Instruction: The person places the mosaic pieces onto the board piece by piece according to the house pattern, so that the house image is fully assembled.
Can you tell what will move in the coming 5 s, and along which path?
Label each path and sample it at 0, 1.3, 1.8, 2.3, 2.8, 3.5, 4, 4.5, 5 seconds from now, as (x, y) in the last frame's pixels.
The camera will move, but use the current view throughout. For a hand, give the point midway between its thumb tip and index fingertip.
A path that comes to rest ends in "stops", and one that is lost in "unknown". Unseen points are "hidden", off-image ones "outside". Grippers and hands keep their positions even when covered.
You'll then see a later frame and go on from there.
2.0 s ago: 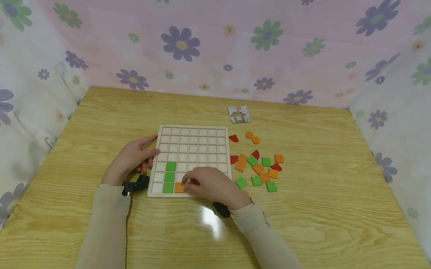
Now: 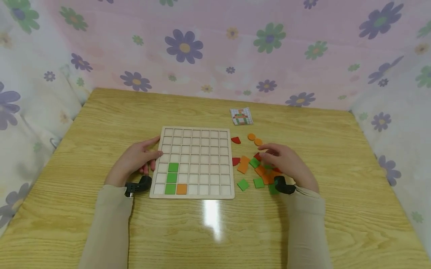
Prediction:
orange square tile: hidden (282, 161) (282, 159) (281, 158) (274, 154) (246, 155) (227, 161) (213, 171) (205, 178)
right hand: (263, 152) (286, 162) (286, 161) (285, 158) (277, 153) (245, 157) (227, 163) (217, 172) (208, 180)

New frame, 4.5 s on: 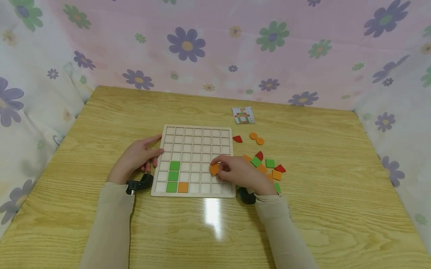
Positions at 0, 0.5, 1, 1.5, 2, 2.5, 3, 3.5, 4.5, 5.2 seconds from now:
orange square tile: (215, 170) (206, 177) (199, 182) (198, 185) (195, 186) stops
right hand: (218, 171) (209, 179) (203, 185) (200, 188) (199, 189) (199, 189) (198, 189) (198, 187) (236, 163) (256, 161)

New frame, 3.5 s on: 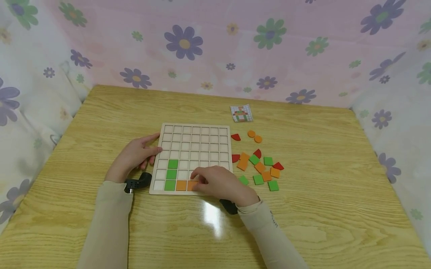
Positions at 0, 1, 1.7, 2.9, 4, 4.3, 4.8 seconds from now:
green square tile: (254, 159) (254, 159) (254, 159) (254, 157) (252, 150) (245, 151) (224, 157)
right hand: (196, 185) (234, 161) (254, 159) (256, 159) (253, 152) (246, 152) (227, 159)

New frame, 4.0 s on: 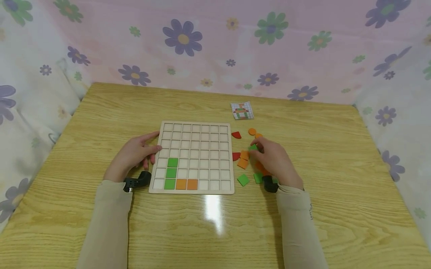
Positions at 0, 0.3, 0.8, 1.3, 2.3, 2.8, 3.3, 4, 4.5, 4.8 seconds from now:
green square tile: (253, 148) (246, 149) (225, 156) (204, 177) (202, 185) stops
right hand: (253, 151) (247, 150) (228, 157) (207, 178) (204, 184) (206, 185) (206, 186) (216, 176) (235, 164) (245, 160)

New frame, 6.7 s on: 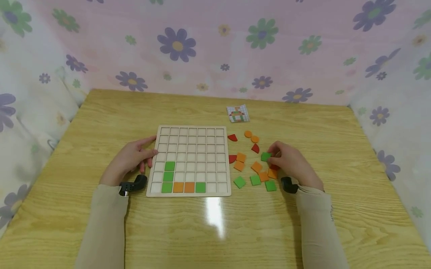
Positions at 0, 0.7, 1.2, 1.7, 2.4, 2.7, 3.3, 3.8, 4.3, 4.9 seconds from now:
green square tile: (266, 157) (264, 156) (257, 154) (248, 153) (224, 161) (215, 166) (206, 170) (203, 174) (200, 176) (200, 176)
right hand: (272, 157) (271, 157) (262, 155) (251, 154) (227, 162) (218, 166) (209, 171) (206, 176) stops

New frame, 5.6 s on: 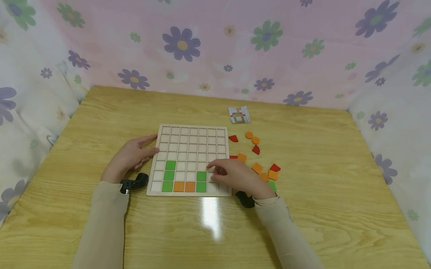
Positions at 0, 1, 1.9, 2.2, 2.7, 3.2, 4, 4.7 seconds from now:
green square tile: (240, 183) (240, 183) (242, 182) (240, 181) (235, 176) (221, 175) (206, 169) (199, 169)
right hand: (213, 175) (244, 182) (245, 185) (241, 183) (237, 173) (222, 174) (210, 166) (202, 166)

